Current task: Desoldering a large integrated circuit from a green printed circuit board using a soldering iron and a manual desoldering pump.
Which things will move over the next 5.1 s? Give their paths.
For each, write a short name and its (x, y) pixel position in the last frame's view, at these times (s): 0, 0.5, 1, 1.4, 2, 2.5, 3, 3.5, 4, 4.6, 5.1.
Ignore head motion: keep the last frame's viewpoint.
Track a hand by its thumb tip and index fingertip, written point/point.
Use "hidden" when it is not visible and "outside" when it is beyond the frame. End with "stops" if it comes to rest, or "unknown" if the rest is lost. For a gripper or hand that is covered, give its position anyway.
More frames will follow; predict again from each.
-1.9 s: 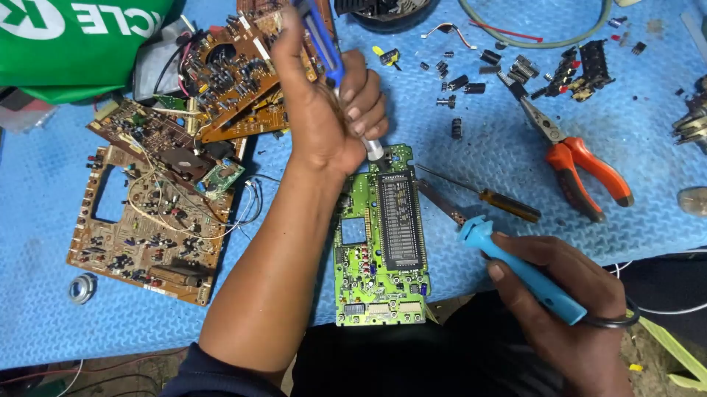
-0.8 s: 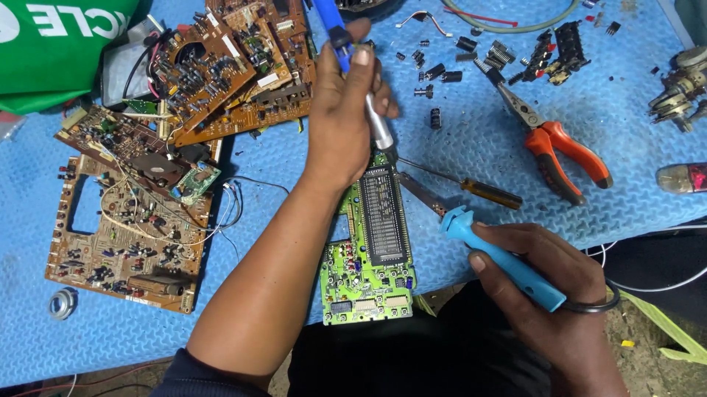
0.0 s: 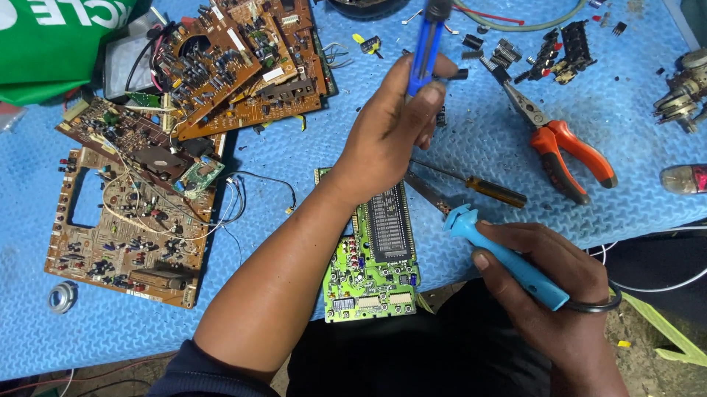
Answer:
light blue soldering iron: (487, 244) (506, 242) (501, 236) (498, 233) (500, 231) (497, 234) (502, 237) (499, 241) (491, 248) stops
blue and silver desoldering pump: (418, 86) (330, 63) (323, 68) (363, 148) (369, 188) (356, 186) (312, 73) (326, 63) (314, 63) (311, 59) (275, 77)
left hand: (433, 92)/(454, 72) (313, 39)/(337, 7) (336, 47)/(339, 11) (384, 198)/(375, 161) (390, 266)/(379, 158) (381, 236)/(379, 148) (320, 47)/(333, 16) (309, 22)/outside (296, 24)/outside (292, 27)/(330, 40) (185, 32)/(281, 101)
right hand: (478, 256)/(481, 234) (503, 251)/(506, 227) (497, 245)/(497, 220) (492, 244)/(492, 215) (492, 239)/(490, 215) (492, 242)/(492, 216) (496, 247)/(495, 222) (491, 252)/(494, 227) (480, 264)/(483, 235) (477, 266)/(476, 236) (476, 266)/(477, 236)

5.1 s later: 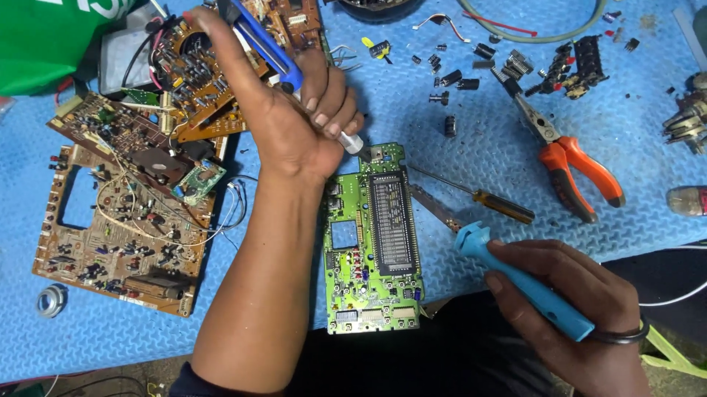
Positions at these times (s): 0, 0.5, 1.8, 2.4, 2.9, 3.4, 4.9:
light blue soldering iron: (503, 266) (504, 268) (505, 269) (517, 262) (513, 257) stops
blue and silver desoldering pump: (294, 84) (335, 78) (453, 96) (353, 66) (361, 66) stops
left hand: (202, 33)/(297, 108) (307, 35)/(344, 53) (466, 118)/(487, 80) (340, 35)/outside (354, 39)/(377, 4) (352, 41)/(368, 6) (385, 57)/(373, 21)
right hand: (490, 283)/(491, 252) (492, 288)/(491, 254) (490, 285)/(492, 252) (508, 274)/(509, 246) (503, 269)/(505, 242) (499, 271)/(501, 244) (501, 273)/(499, 244)

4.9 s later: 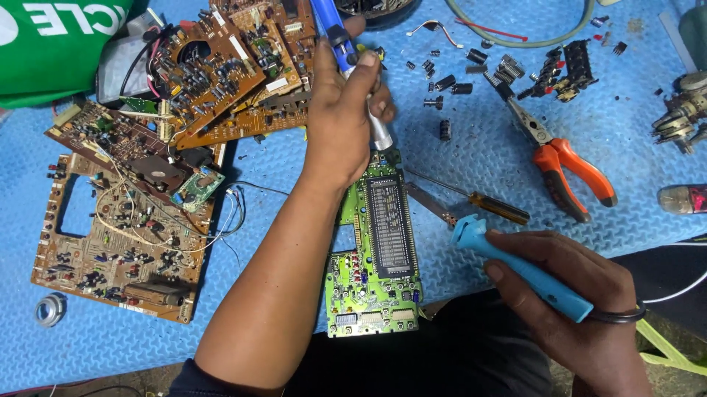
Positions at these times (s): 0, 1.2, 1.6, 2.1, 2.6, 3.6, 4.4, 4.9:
green circuit board with large chip: (372, 245) (372, 245) (372, 245) (372, 245) (372, 245) (388, 226) (390, 262) (376, 263)
light blue soldering iron: (499, 255) (497, 253) (499, 254) (497, 257) (512, 255) (556, 203) (569, 203) (567, 198)
blue and silver desoldering pump: (353, 73) (420, 82) (449, 93) (458, 97) (372, 67) (372, 206) (394, 224) (381, 267)
left hand: (374, 61)/(361, 26) (439, 94)/(442, 32) (461, 114)/(463, 55) (467, 119)/(484, 76) (366, 49)/(372, 1) (423, 254)/(382, 168) (414, 268)/(411, 191) (416, 290)/(370, 226)
right hand: (490, 270)/(488, 242) (490, 272)/(489, 240) (489, 270)/(489, 240) (486, 272)/(487, 244) (509, 265)/(511, 240) (555, 229)/(561, 205) (574, 223)/(574, 198) (571, 218)/(572, 191)

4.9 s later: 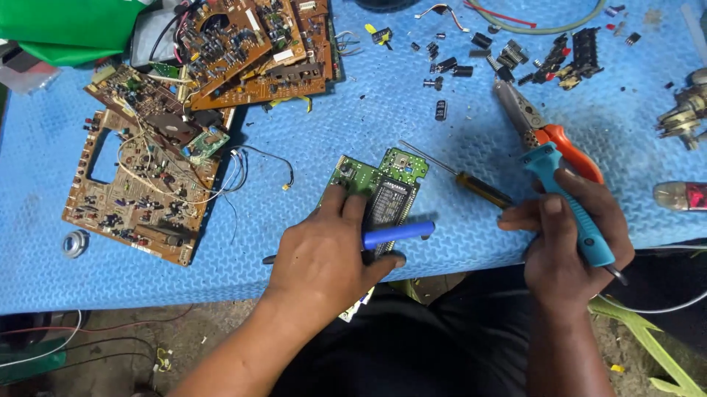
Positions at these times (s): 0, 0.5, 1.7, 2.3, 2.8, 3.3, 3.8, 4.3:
green circuit board with large chip: (361, 232) (353, 185) (347, 187) (341, 187) (331, 185) (338, 215) (330, 227) (323, 229)
light blue soldering iron: (555, 182) (555, 181) (533, 277) (523, 280) (581, 294) (525, 290) (512, 299) (502, 300)
blue and silver desoldering pump: (368, 239) (360, 219) (308, 203) (306, 204) (290, 213) (313, 241) (334, 223) (335, 227)
left hand: (399, 264)/(362, 199) (352, 228)/(363, 178) (334, 226)/(328, 181) (333, 224)/(332, 181) (325, 225)/(305, 189) (358, 254)/(323, 222) (314, 255)/(393, 193) (311, 271)/(390, 191)
right hand: (556, 202)/(562, 176) (557, 203)/(565, 174) (531, 283)/(535, 266) (520, 302)/(514, 270) (597, 315)/(605, 293) (539, 312)/(540, 279) (518, 321)/(518, 289) (509, 318)/(508, 291)

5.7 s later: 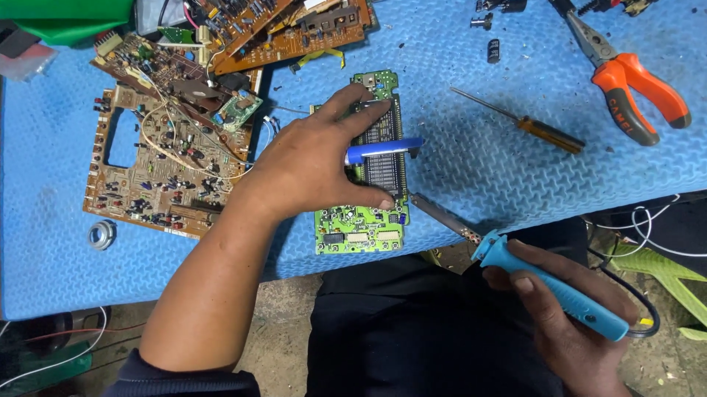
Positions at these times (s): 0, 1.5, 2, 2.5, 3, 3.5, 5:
light blue soldering iron: (518, 266) (486, 292) (486, 291) (486, 290) (490, 290) (487, 292) (464, 300)
blue and silver desoldering pump: (357, 154) (356, 157) (360, 158) (362, 161) (341, 79) (348, 73) (384, 83)
left hand: (387, 210)/(387, 102) (385, 207)/(388, 104) (386, 207)/(388, 103) (387, 205)/(391, 107) (366, 86)/(387, 66) (370, 47)/(386, 39) (413, 75)/(429, 59)
right hand: (517, 274)/(515, 249) (468, 304)/(480, 273) (465, 300)/(480, 268) (467, 296)/(475, 270) (471, 298)/(479, 268) (466, 301)/(480, 271) (444, 307)/(453, 288)

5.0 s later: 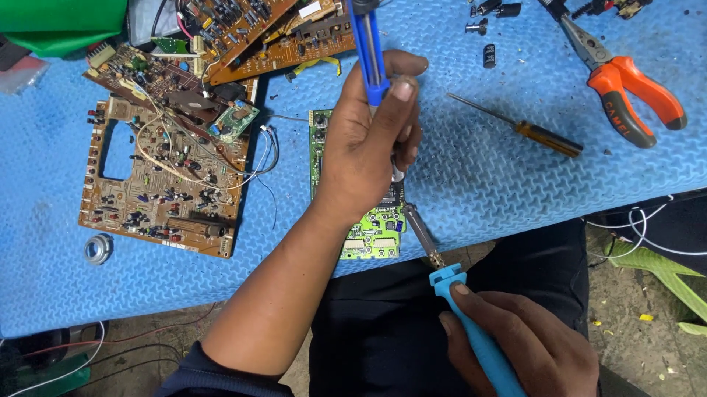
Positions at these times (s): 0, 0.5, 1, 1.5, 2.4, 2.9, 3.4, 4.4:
light blue soldering iron: (463, 308) (465, 310) (466, 309) (465, 308) (469, 309) (500, 301) (492, 301) (487, 300)
blue and silver desoldering pump: (378, 94) (310, 93) (411, 91) (447, 106) (467, 105) (367, 84) (373, 83) (406, 77)
left hand: (406, 86)/(421, 69) (239, 16)/(313, 118) (446, 86)/(448, 46) (469, 121)/(488, 59) (477, 138)/(488, 65) (371, 52)/(373, 4) (386, 63)/(377, 2) (395, 48)/(436, 26)
right hand: (444, 314)/(451, 296) (445, 317)/(456, 296) (444, 316)/(455, 296) (444, 317)/(454, 298) (453, 316)/(461, 296) (482, 311)/(489, 279) (470, 313)/(480, 282) (469, 320)/(478, 278)

